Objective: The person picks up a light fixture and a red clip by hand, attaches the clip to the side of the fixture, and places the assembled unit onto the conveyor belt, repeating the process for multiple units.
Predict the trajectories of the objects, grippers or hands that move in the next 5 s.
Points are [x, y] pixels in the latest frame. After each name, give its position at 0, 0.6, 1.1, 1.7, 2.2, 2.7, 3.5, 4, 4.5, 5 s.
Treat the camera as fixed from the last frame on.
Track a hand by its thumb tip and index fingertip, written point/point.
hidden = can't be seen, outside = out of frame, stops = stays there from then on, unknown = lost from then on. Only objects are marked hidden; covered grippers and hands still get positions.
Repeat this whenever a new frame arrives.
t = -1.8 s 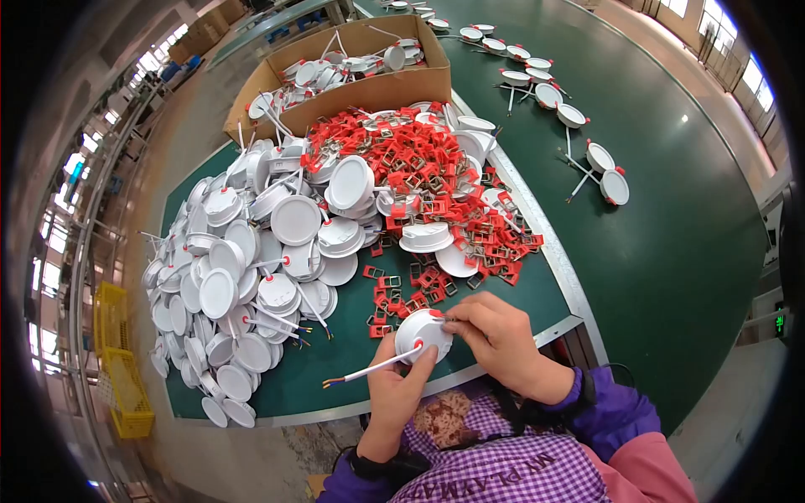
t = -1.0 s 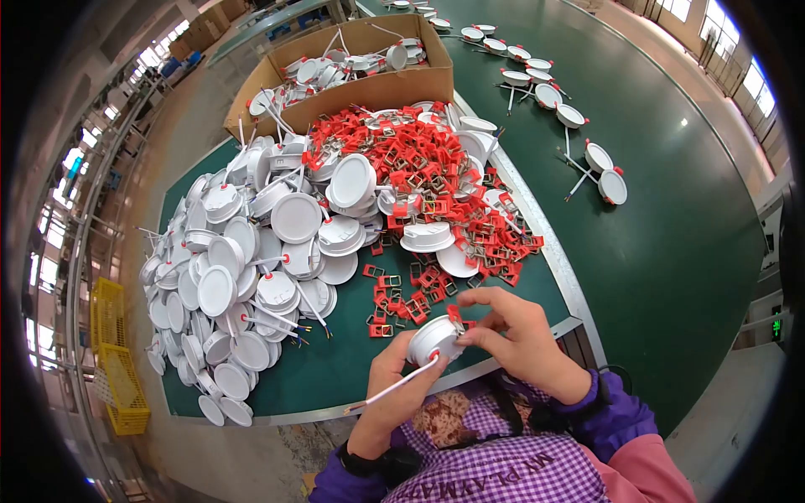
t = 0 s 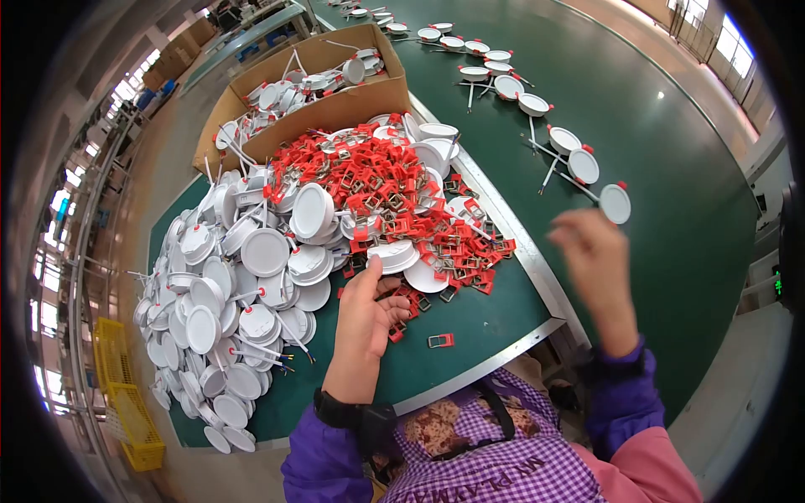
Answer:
white round light fixture: [394, 257] [390, 313] [387, 355] [391, 353] [392, 358] [383, 379] [359, 383] [384, 374] [387, 368] [394, 362]
red spring clip: [440, 341] [433, 343] [434, 339] [414, 335] [414, 338] [409, 354] hidden hidden hidden hidden
red spring clip: hidden hidden hidden hidden hidden hidden [434, 309] [424, 338] [423, 332] [415, 340]
left hand: [370, 257]/[386, 264] [363, 304]/[389, 300] [382, 365]/[374, 342] [396, 361]/[382, 348] [402, 369]/[388, 352] [400, 383]/[381, 362] [367, 391]/[353, 374] [393, 377]/[383, 361] [402, 372]/[390, 354] [414, 363]/[400, 348]
right hand: [561, 234]/[562, 220] [444, 368]/[440, 361] [442, 368]/[438, 357] [431, 352]/[429, 338] [425, 359]/[423, 348] [418, 375]/[413, 342] [441, 328]/[438, 319] [442, 333]/[436, 329] [438, 339]/[435, 325] [434, 362]/[426, 347]

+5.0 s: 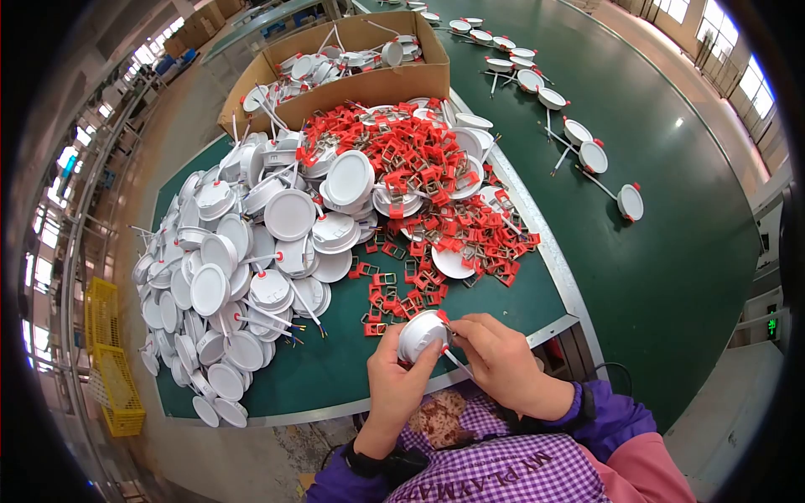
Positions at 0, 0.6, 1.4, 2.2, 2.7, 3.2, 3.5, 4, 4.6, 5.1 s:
white round light fixture: [423, 337] [435, 340] [631, 205] [625, 195] stops
white round light fixture: [453, 260] [453, 260] [457, 261] [415, 260] [311, 252] [395, 305] [407, 313] [414, 323] [406, 358] [366, 352]
red spring clip: [443, 317] [459, 321] hidden hidden hidden hidden hidden hidden hidden hidden
red spring clip: hidden hidden hidden [468, 285] [450, 279] [447, 290] [439, 298] [443, 300] [424, 334] hidden
left hand: [437, 342]/[423, 326] [451, 351]/[440, 332] [452, 278]/[456, 252] [394, 288]/[393, 260] [317, 285]/[296, 273] [402, 322]/[383, 305] [419, 331]/[397, 312] [426, 344]/[407, 320] [416, 365]/[400, 336] [345, 345]/[344, 321]
right hand: [460, 342]/[455, 325] [470, 338]/[467, 306] [634, 213]/[638, 198] [467, 300]/[472, 291] [458, 302]/[464, 294] [448, 298]/[450, 284] [447, 318]/[447, 305] [450, 323]/[453, 298] [424, 356]/[422, 324] [475, 287]/[489, 291]

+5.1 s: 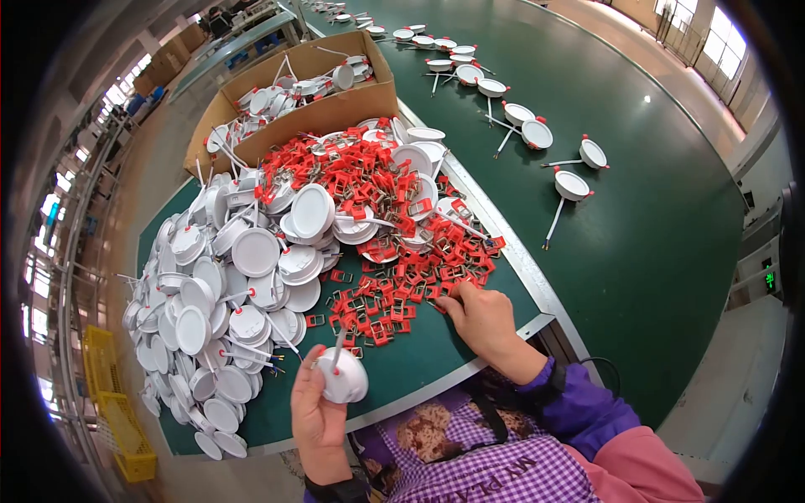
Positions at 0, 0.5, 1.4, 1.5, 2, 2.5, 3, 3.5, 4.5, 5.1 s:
white round light fixture: [340, 375] [385, 363] [381, 352] [382, 353] [390, 354] [398, 351] [390, 357] [390, 367] [588, 196] [588, 196]
white round light fixture: [312, 211] [312, 211] [312, 211] [312, 211] [312, 211] [312, 211] [312, 211] [312, 211] [311, 204] [292, 262]
red spring clip: [439, 303] [447, 296] [401, 335] [401, 334] [405, 334] [414, 332] [406, 335] [411, 344] hidden hidden
left hand: [319, 371]/[317, 347] [371, 377]/[361, 353] [390, 366]/[370, 350] [394, 369]/[372, 348] [399, 367]/[385, 347] [403, 362]/[391, 344] [406, 369]/[391, 354] [401, 375]/[386, 356] [332, 235]/[335, 187] [295, 275]/[265, 238]
right hand: [442, 300]/[456, 302] [444, 301]/[457, 301] [414, 356]/[415, 341] [415, 353]/[415, 340] [414, 353]/[416, 344] [418, 347]/[418, 345] [416, 355]/[418, 346] [417, 360]/[420, 329] [501, 273]/[502, 265] [427, 302]/[432, 290]

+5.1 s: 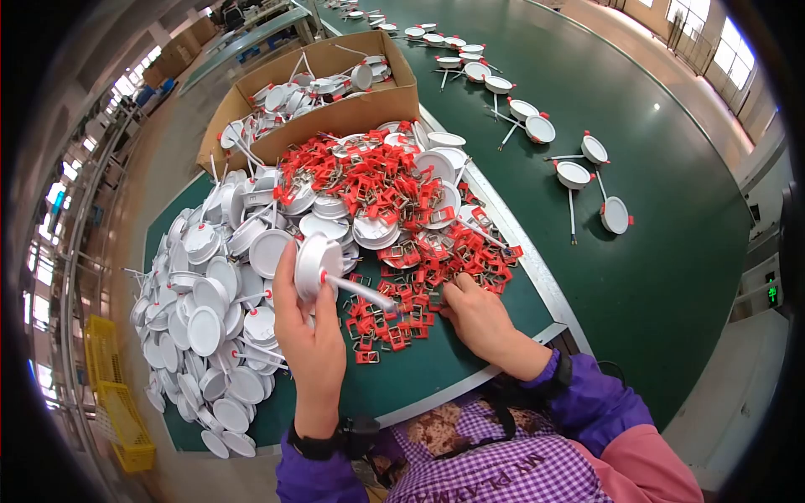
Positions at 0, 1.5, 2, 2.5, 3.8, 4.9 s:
white round light fixture: [317, 268] [402, 352] [411, 373] [390, 375] [409, 371] [595, 221]
red spring clip: [441, 306] [423, 327] [434, 348] hidden hidden hidden
red spring clip: hidden hidden [445, 327] [444, 330] [422, 352] hidden
left hand: [321, 281]/[290, 243] [411, 365]/[393, 338] [416, 383]/[405, 358] [394, 389]/[379, 364] [427, 373]/[412, 356] [313, 277]/[333, 284]
right hand: [445, 309]/[451, 297] [436, 349]/[431, 330] [438, 370]/[437, 343] [445, 348]/[450, 338] [450, 375]/[430, 360] [591, 229]/[592, 209]

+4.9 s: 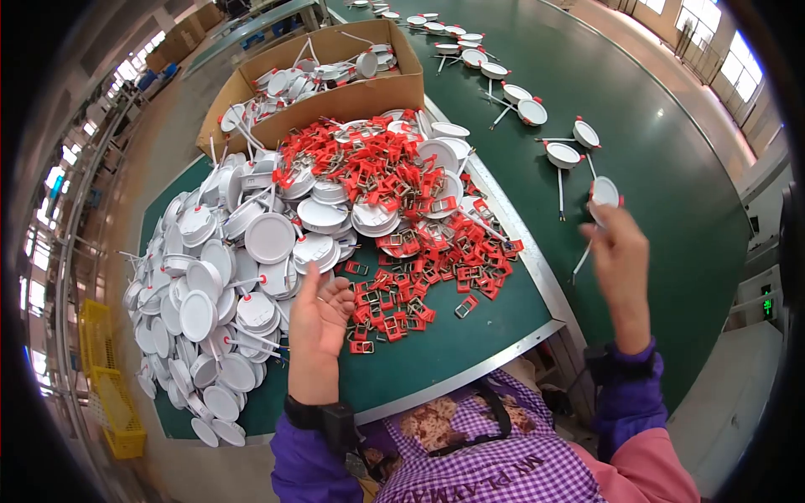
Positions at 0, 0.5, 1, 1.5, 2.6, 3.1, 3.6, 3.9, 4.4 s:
white round light fixture: [314, 253] [342, 281] [409, 338] [404, 340] [385, 381] [361, 377] [393, 368] [400, 367] [406, 361]
red spring clip: [465, 307] [468, 303] [436, 313] [426, 319] [414, 367] hidden hidden hidden hidden
red spring clip: hidden hidden hidden hidden hidden hidden [468, 292] [469, 301] [445, 312]
left hand: [309, 263]/[329, 271] [327, 287]/[339, 291] [413, 358]/[400, 336] [418, 358]/[402, 335] [394, 392]/[379, 368] [347, 378]/[350, 353] [401, 380]/[385, 350] [410, 375]/[395, 351] [417, 371]/[404, 346]
right hand: [594, 226]/[596, 205] [468, 327]/[471, 321] [457, 327]/[452, 312] [437, 344]/[435, 331] [421, 355]/[414, 331] [437, 317]/[435, 301] [469, 319]/[472, 310] [477, 322]/[478, 313] [455, 326]/[454, 314]

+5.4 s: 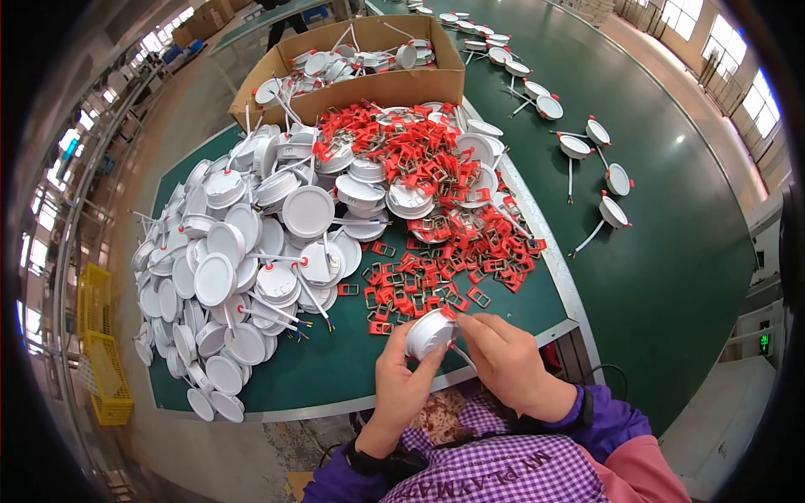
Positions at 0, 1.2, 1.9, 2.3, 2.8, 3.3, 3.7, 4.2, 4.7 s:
white round light fixture: [430, 334] [456, 330] [615, 212] stops
white round light fixture: [321, 262] [321, 262] [329, 263] [372, 309] [410, 325] [413, 325] [407, 351] [405, 354] [381, 345]
red spring clip: [449, 314] [473, 305] hidden hidden hidden hidden hidden hidden hidden
red spring clip: [478, 297] hidden [480, 295] [478, 299] [440, 303] [435, 303] [434, 333] [429, 335] hidden
left hand: [443, 345]/[429, 323] [463, 349]/[453, 315] [297, 255]/[308, 253] [369, 322]/[364, 317] [412, 328]/[384, 296] [427, 330]/[410, 307] [423, 360]/[410, 335] [419, 361]/[405, 338] [366, 349]/[368, 325]
right hand: [469, 340]/[465, 316] [482, 327]/[471, 294] [502, 317]/[493, 306] [489, 315]/[492, 303] [458, 315]/[454, 299] [449, 329]/[443, 313] [442, 349]/[443, 318] [452, 346]/[453, 314] [477, 318]/[474, 308]

